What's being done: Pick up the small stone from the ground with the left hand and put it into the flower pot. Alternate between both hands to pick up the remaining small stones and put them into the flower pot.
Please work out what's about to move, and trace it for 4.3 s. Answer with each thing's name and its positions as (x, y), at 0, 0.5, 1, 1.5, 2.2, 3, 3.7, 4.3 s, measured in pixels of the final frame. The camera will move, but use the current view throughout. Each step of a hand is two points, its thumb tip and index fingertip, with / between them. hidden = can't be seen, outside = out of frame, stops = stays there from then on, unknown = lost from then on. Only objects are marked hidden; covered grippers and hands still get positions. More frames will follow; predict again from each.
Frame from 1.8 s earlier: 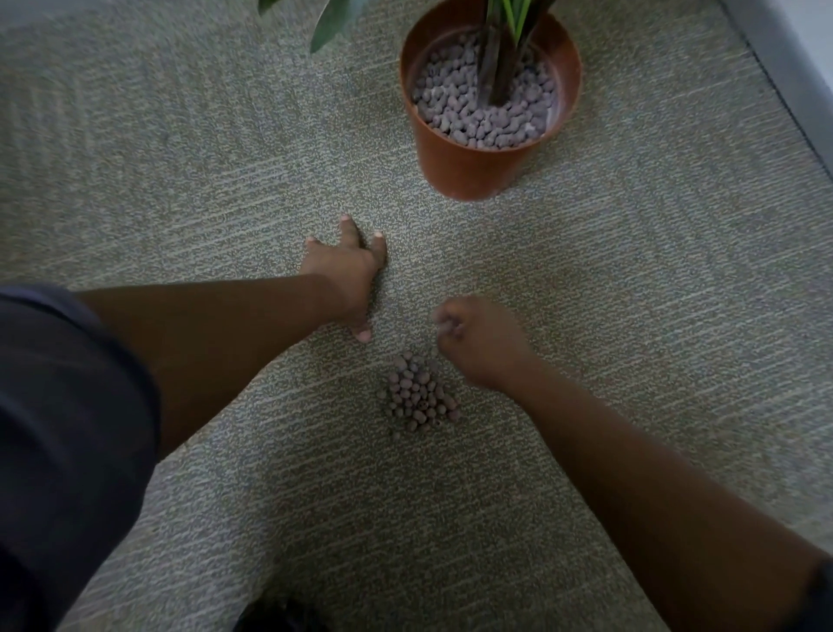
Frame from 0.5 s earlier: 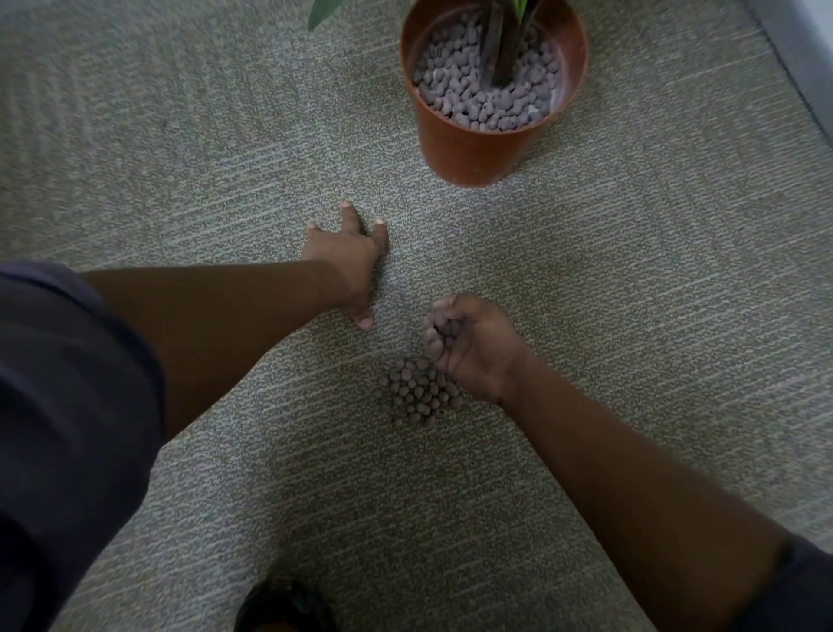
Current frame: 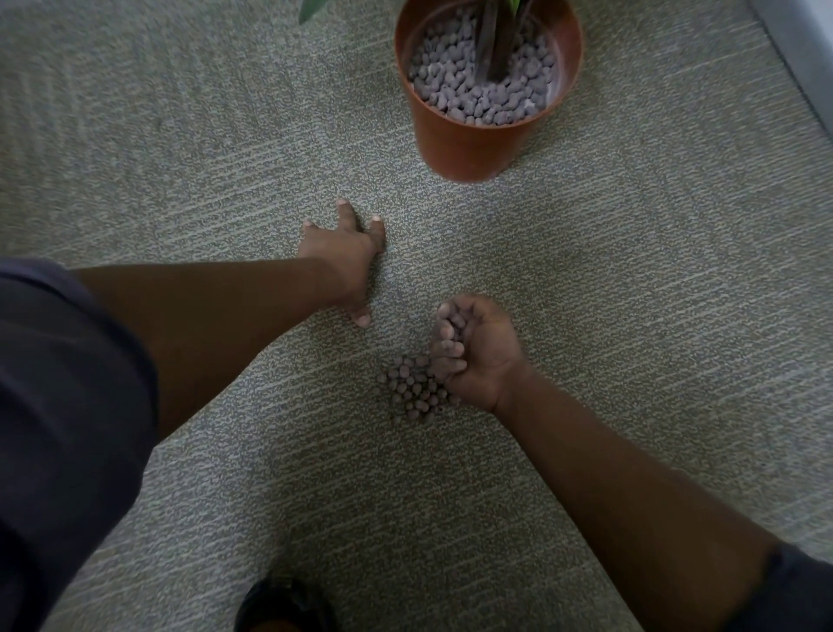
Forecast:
handful of small grey stones: (457, 322) (466, 329) (459, 334) (496, 197) hidden hidden hidden hidden
left hand: (365, 327)/(378, 217) (364, 329)/(378, 217) (365, 327)/(379, 217) (364, 326)/(378, 216) (363, 326)/(378, 215) (361, 330)/(380, 236) (272, 417)/(279, 400) (403, 378)/(410, 356)
right hand: (449, 310)/(447, 315) (458, 316)/(462, 320) (452, 321)/(448, 319) (507, 150)/(479, 156) (573, 63)/(554, 65) (475, 366)/(463, 260) stops

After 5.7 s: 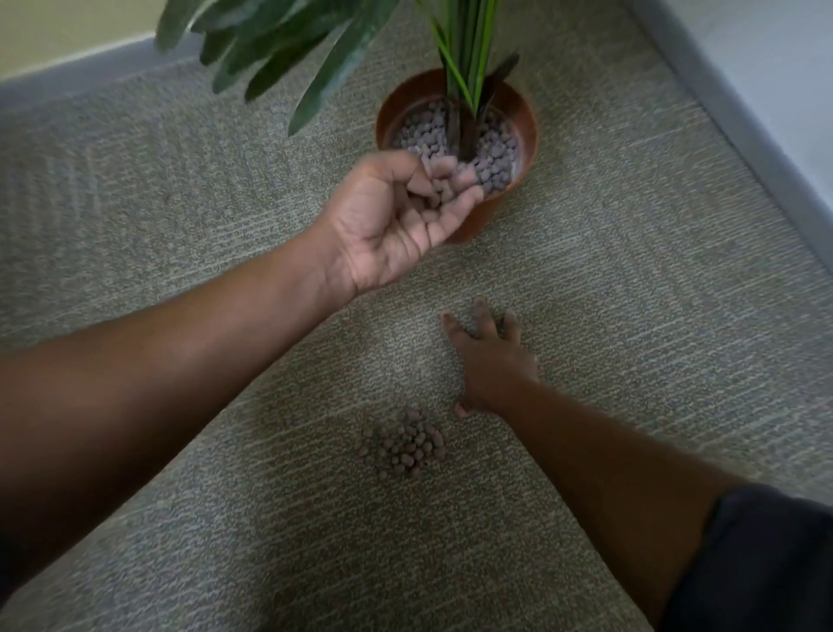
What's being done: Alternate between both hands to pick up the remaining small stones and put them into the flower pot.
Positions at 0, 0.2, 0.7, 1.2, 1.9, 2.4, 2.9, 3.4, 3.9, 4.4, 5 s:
handful of small grey stones: (437, 193) (455, 156) hidden hidden hidden hidden hidden hidden hidden hidden hidden
handful of small grey stones: hidden hidden hidden (384, 448) (384, 448) (383, 450) (390, 455) (380, 385) (427, 167) hidden hidden
left hand: (436, 194)/(459, 172) (455, 151)/(469, 134) (470, 192)/(488, 184) (402, 404)/(414, 380) (363, 463)/(384, 421) (377, 468)/(403, 426) (372, 462)/(403, 438) (398, 377)/(409, 374) (398, 124)/(444, 165) (398, 365)/(406, 348) (393, 500)/(409, 428)

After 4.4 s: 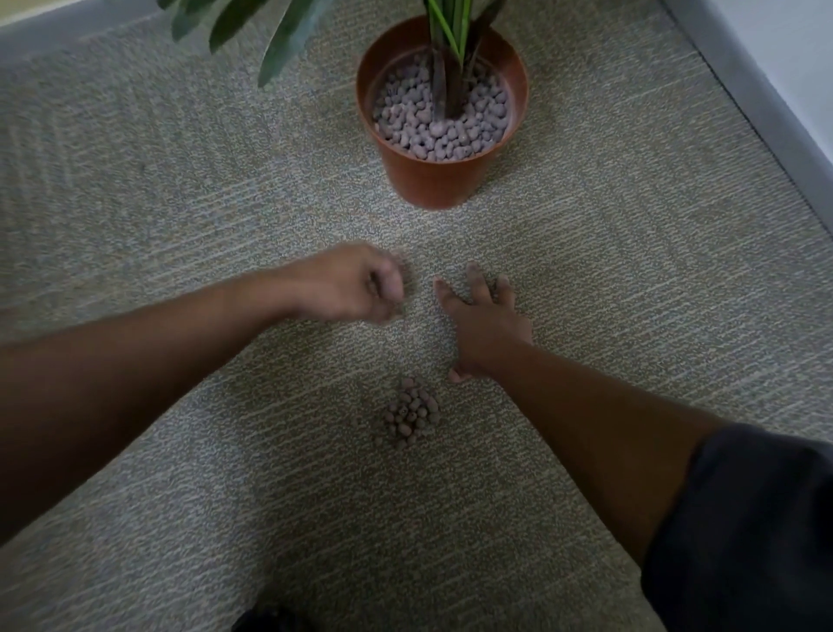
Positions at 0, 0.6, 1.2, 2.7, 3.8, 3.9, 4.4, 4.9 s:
handful of small grey stones: (393, 417) (394, 425) (399, 420) (418, 110) hidden hidden hidden hidden
handful of small grey stones: hidden hidden hidden (416, 387) (415, 391) (408, 382) (395, 119) hidden
left hand: (389, 332)/(396, 314) (389, 465)/(403, 395) (396, 418)/(411, 407) (400, 55)/(447, 100) (408, 393)/(421, 391) (406, 390)/(417, 388) (433, 141)/(431, 130) (421, 305)/(430, 301)

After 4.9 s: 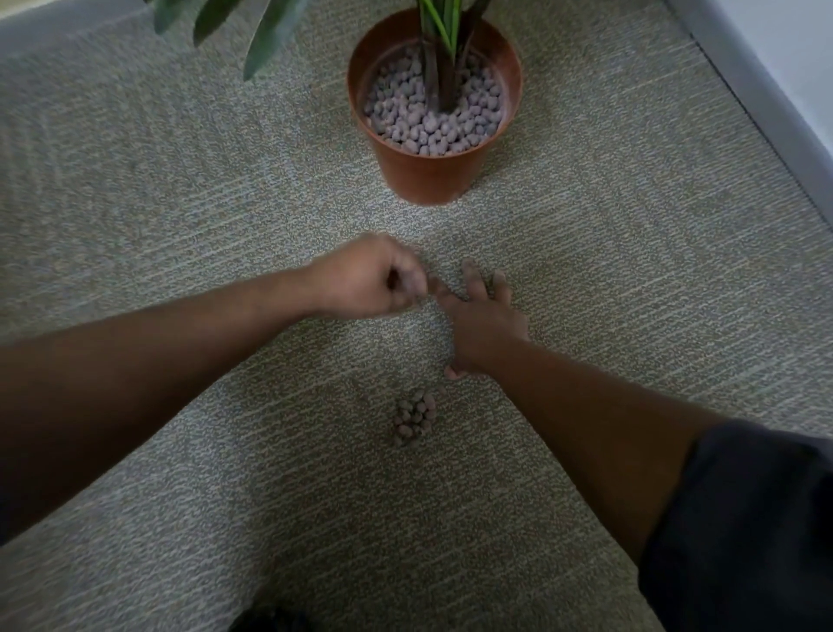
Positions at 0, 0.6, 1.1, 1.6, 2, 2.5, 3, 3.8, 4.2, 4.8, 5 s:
handful of small grey stones: (418, 401) hidden hidden (397, 256) (390, 112) hidden hidden hidden hidden hidden hidden
handful of small grey stones: (407, 427) (407, 427) (407, 427) (407, 427) (407, 427) (407, 427) (419, 424) (402, 267) (401, 100) hidden hidden
left hand: (415, 302)/(424, 298) (447, 418)/(452, 391) (444, 401)/(458, 390) (426, 290)/(423, 276) (416, 120)/(411, 115) (391, 439)/(427, 389) (415, 437)/(422, 427) (411, 212)/(438, 247) (348, 39)/(387, 88) (406, 450)/(441, 397) (415, 465)/(455, 407)
right hand: (448, 378)/(436, 275) (454, 366)/(436, 274) (450, 357)/(436, 274) (448, 379)/(436, 277) stops

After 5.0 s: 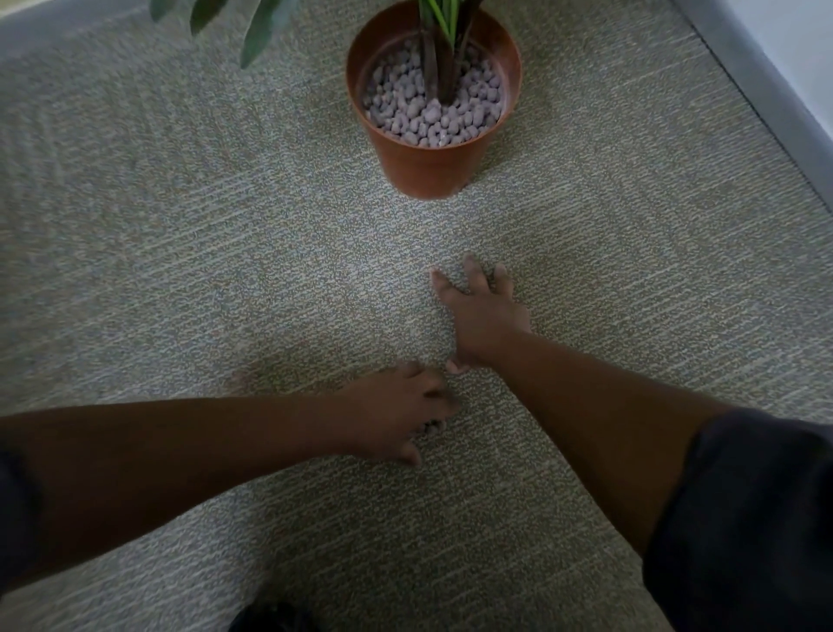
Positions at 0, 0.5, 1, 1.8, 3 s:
handful of small grey stones: (419, 409) (411, 377) (401, 340) hidden hidden
few small dark stones: hidden hidden (399, 424) (399, 424) (366, 347)
left hand: (417, 460)/(457, 401) (443, 424)/(446, 422) (423, 338)/(433, 324) (392, 179)/(401, 173) (374, 361)/(376, 360)

